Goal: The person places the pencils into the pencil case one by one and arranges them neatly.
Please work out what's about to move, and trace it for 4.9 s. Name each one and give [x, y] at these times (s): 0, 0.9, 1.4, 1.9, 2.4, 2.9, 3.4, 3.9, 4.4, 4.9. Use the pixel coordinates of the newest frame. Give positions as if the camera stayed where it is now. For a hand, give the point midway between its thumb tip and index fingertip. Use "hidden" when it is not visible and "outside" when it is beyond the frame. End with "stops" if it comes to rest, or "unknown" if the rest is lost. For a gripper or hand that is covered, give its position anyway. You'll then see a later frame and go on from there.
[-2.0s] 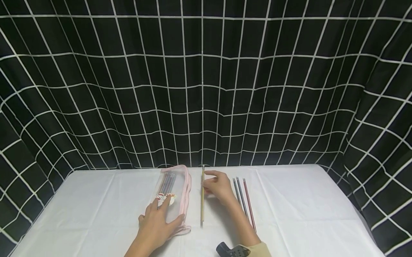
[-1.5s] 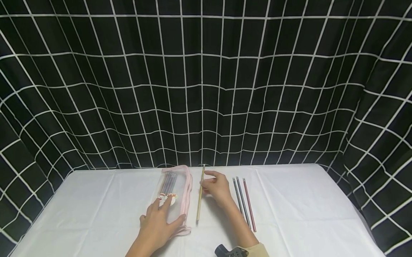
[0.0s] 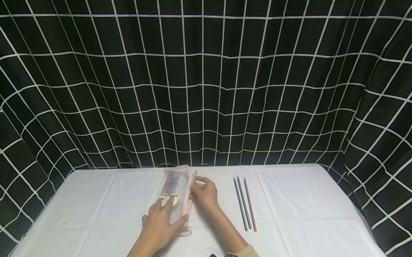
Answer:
dark gray pencil: [240, 204] [240, 204] [240, 204] [240, 204] [240, 204] [240, 204] [238, 206] [236, 207] [233, 207] [231, 206]
right hand: [204, 177] [207, 178] [210, 177] [216, 176] [229, 172] [239, 171] [239, 174] [238, 177] [235, 181] [233, 185]

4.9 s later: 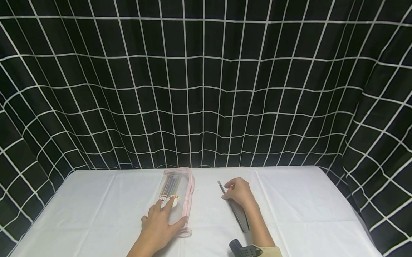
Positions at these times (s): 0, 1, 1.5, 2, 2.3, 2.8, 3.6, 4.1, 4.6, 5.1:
dark gray pencil: [232, 206] [230, 205] [228, 205] [228, 204] [227, 202] [223, 198] [210, 194] [206, 193] [200, 193] [193, 191]
right hand: [232, 186] [231, 182] [229, 183] [229, 182] [228, 181] [227, 177] [221, 172] [218, 171] [213, 172] [208, 173]

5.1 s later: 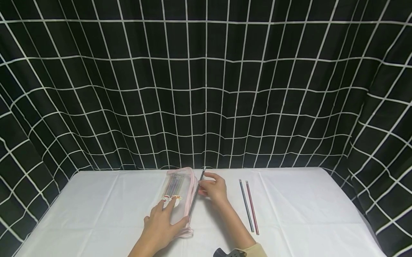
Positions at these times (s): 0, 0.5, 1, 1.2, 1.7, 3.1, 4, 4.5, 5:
right hand: [211, 174] [208, 178] [205, 179] [205, 180] [206, 180] [219, 174] [240, 171] [244, 174] [244, 177]

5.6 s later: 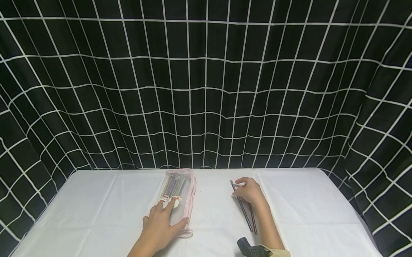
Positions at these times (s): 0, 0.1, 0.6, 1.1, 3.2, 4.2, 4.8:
blue striped pencil: [241, 206] [240, 206] [238, 206] [236, 206] [218, 203] [207, 201] [202, 199]
right hand: [241, 182] [241, 184] [237, 187] [236, 187] [224, 183] [215, 180] [213, 178]

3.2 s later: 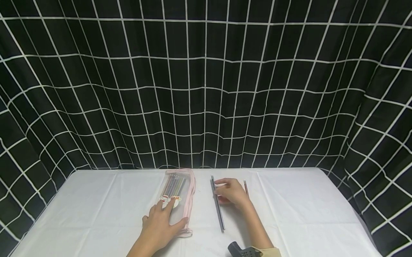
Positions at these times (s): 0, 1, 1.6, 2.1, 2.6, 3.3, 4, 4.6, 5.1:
blue striped pencil: [218, 203] [205, 201] [201, 199] [197, 197] [194, 196] [192, 191] [191, 190] hidden hidden
right hand: [223, 183] [214, 180] [213, 178] [210, 177] [209, 177] [205, 180] [203, 181] [205, 181] [210, 178]

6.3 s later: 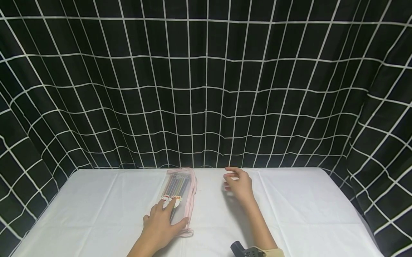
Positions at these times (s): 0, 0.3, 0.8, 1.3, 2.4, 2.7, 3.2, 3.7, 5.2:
red striped pencil: [251, 208] [251, 208] [251, 208] [251, 208] [250, 207] [252, 207] [250, 205] [246, 204] [228, 196]
right hand: [234, 169] [238, 169] [246, 170] [252, 175] [252, 187] [252, 186] [251, 185] [248, 184] [235, 177]

